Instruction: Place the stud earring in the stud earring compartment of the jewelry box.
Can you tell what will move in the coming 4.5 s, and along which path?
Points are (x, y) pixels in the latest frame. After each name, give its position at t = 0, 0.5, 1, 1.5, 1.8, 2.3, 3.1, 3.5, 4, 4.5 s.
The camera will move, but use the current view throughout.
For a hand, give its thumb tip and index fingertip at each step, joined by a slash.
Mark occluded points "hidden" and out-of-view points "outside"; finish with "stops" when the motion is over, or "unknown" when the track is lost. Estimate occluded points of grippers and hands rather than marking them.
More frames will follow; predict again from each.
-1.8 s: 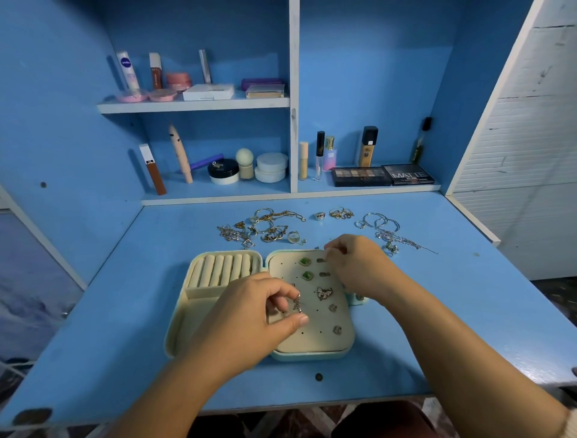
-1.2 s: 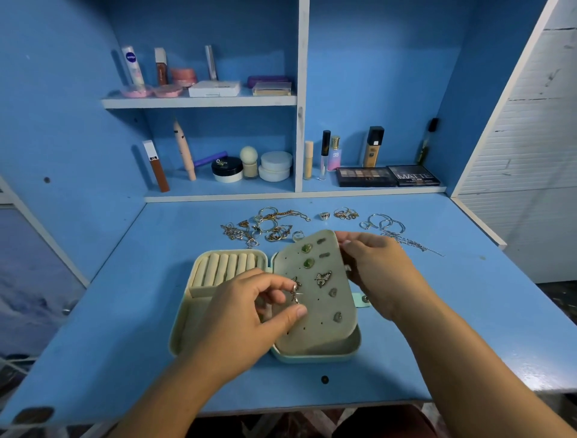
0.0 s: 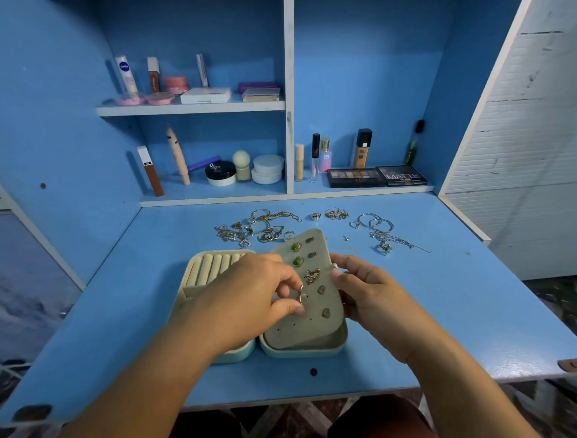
mint green jewelry box with hinged earring panel: (266, 303) (266, 302) (266, 302) (265, 303) (253, 305) (248, 304) (252, 298) (260, 297) (256, 298) (251, 298)
silver dragonfly stud earring: (301, 295) (300, 293) (300, 293) (290, 290) hidden hidden hidden hidden hidden hidden
tiny earring back: hidden hidden hidden hidden hidden hidden hidden (312, 254) (276, 286) (266, 282)
left hand: (308, 305)/(306, 285) (312, 305)/(301, 290) (313, 307)/(300, 289) (284, 291)/(291, 295) (215, 258)/(254, 291) (212, 298)/(238, 290) (267, 277)/(263, 300) (275, 296)/(275, 295) (250, 296)/(262, 292) (250, 297)/(264, 294)
right hand: (334, 271)/(315, 260) (331, 270)/(314, 259) (329, 269)/(311, 258) (321, 274)/(300, 269) (264, 293)/(250, 270) (316, 244)/(299, 244) (331, 231)/(335, 233) (311, 254)/(312, 260) (276, 286)/(276, 295) (269, 279)/(264, 292)

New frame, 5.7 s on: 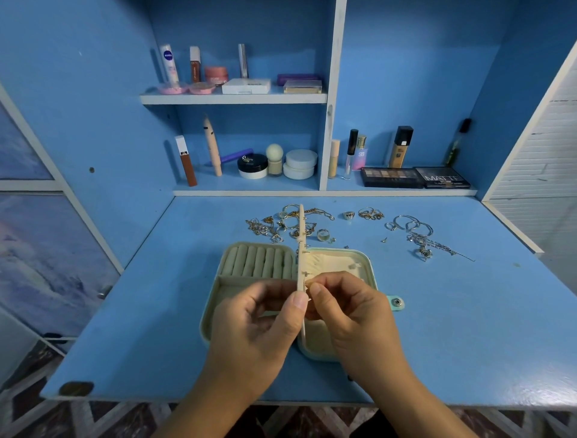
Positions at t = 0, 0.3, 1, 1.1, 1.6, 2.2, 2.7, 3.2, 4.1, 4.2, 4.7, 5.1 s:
small round stud earring: (384, 240) (384, 240) (384, 240) (384, 240) (384, 240) (384, 240) hidden hidden hidden (385, 244) (320, 307) (330, 308)
left hand: (303, 296)/(307, 290) (305, 296)/(310, 291) (303, 298)/(309, 294) (303, 298)/(309, 294) (306, 297)/(312, 292) (306, 300)/(309, 294) (297, 300)/(302, 291) (304, 298)/(305, 291) (332, 311)/(327, 290) (319, 309)/(320, 291) (318, 315)/(321, 306) (323, 301)/(330, 290)
right hand: (310, 286)/(305, 292) (308, 287)/(306, 294) (309, 290)/(306, 286) (310, 294)/(311, 289) (317, 288)/(310, 283) (319, 287)/(308, 288) (391, 240)/(378, 235) (395, 240)/(384, 239) (399, 243)/(388, 246) (397, 241)/(390, 246) (322, 298)/(317, 291) (379, 246)/(372, 239)

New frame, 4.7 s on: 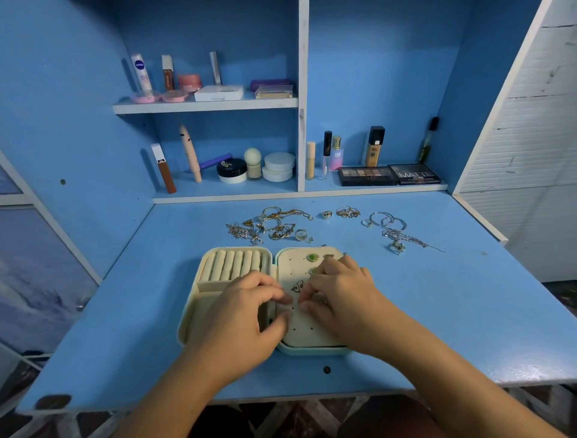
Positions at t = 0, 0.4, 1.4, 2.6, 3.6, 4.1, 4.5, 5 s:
small round stud earring: (297, 304) (307, 306) (288, 288) hidden hidden hidden hidden hidden
left hand: (294, 312)/(297, 304) (298, 299)/(304, 287) (284, 291)/(286, 292) (307, 309)/(303, 308) (279, 312)/(284, 293) (280, 309)/(290, 303) (287, 329)/(276, 302) (287, 319)/(282, 293)
right hand: (297, 295)/(294, 290) (352, 242)/(346, 237) (331, 231)/(325, 228) (335, 272)/(327, 234) (286, 298)/(279, 282) (298, 298)/(287, 288) (301, 299)/(278, 289) (287, 275)/(274, 257)

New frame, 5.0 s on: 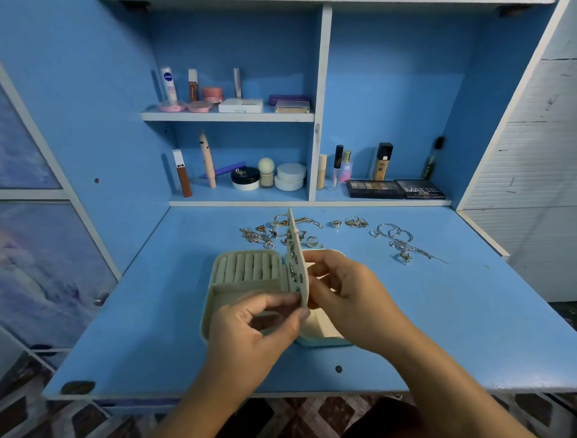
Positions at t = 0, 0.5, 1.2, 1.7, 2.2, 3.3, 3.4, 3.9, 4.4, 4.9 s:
tiny earring back: hidden hidden hidden hidden (309, 236) (307, 293) (307, 293) (305, 291) (304, 296) (300, 301)
left hand: (308, 315)/(302, 292) (321, 308)/(309, 279) (308, 315)/(297, 283) (303, 314)/(289, 282) (302, 311)/(290, 283) (310, 309)/(298, 291) (309, 309)/(298, 284) (305, 309)/(297, 283) stops
right hand: (304, 276)/(293, 259) (318, 286)/(304, 278) (367, 244)/(355, 240) (326, 228)/(317, 228) (313, 234)/(308, 233) (312, 294)/(305, 295) (312, 294)/(303, 296) (310, 291)/(301, 294) (308, 299)/(303, 292) (309, 307)/(298, 290)

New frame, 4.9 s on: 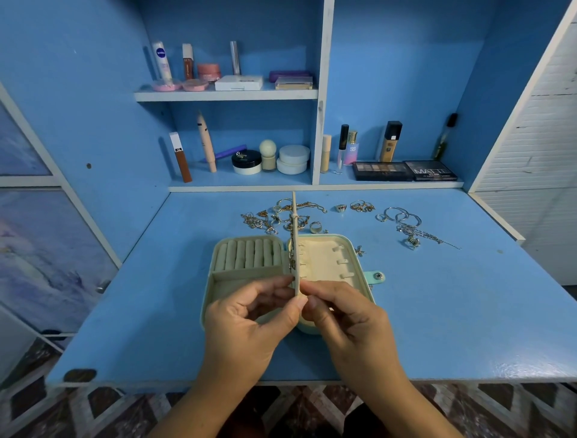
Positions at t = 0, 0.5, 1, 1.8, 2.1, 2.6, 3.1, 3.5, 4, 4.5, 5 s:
silver dragonfly stud earring: (359, 250) (359, 250) (359, 250) (359, 250) (359, 250) (361, 249) (334, 262) (323, 291) (329, 289) (325, 288) (321, 288)
left hand: (303, 300)/(296, 272) (311, 294)/(293, 271) (324, 304)/(311, 273) (325, 325)/(312, 301) (325, 324)/(311, 301) (316, 316)/(308, 304) (315, 309)/(309, 297) (304, 292)/(306, 277) (336, 285)/(338, 281) (319, 278)/(317, 277) (315, 284)/(325, 274)
right hand: (311, 296)/(299, 278) (321, 293)/(308, 283) (336, 273)/(322, 275) (369, 287)/(369, 309) (367, 288)/(366, 305) (362, 245)/(356, 238) (336, 248)/(333, 250) (321, 274)/(313, 267) (359, 250)/(353, 241) (339, 239)/(348, 223) (329, 243)/(336, 230)

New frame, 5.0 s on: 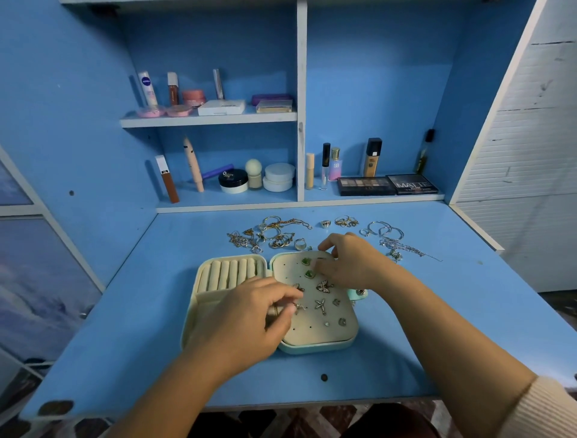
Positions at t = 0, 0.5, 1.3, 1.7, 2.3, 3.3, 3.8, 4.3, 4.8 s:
silver dragonfly stud earring: (300, 307) (298, 307) (288, 300) (291, 294) (301, 296) (278, 295) hidden hidden hidden
left hand: (295, 303)/(306, 293) (294, 310)/(298, 310) (285, 305)/(283, 303) (290, 295)/(285, 297) (292, 303)/(297, 303) (278, 304)/(279, 291) (289, 342)/(278, 296) (264, 334)/(261, 301) (247, 339)/(254, 302)
right hand: (312, 260)/(319, 246) (320, 249)/(338, 261) (322, 252)/(324, 230) (326, 281)/(326, 256) (330, 282)/(327, 259) (287, 278)/(278, 268) (279, 283)/(272, 275) (343, 231)/(333, 230) (306, 233)/(303, 232)

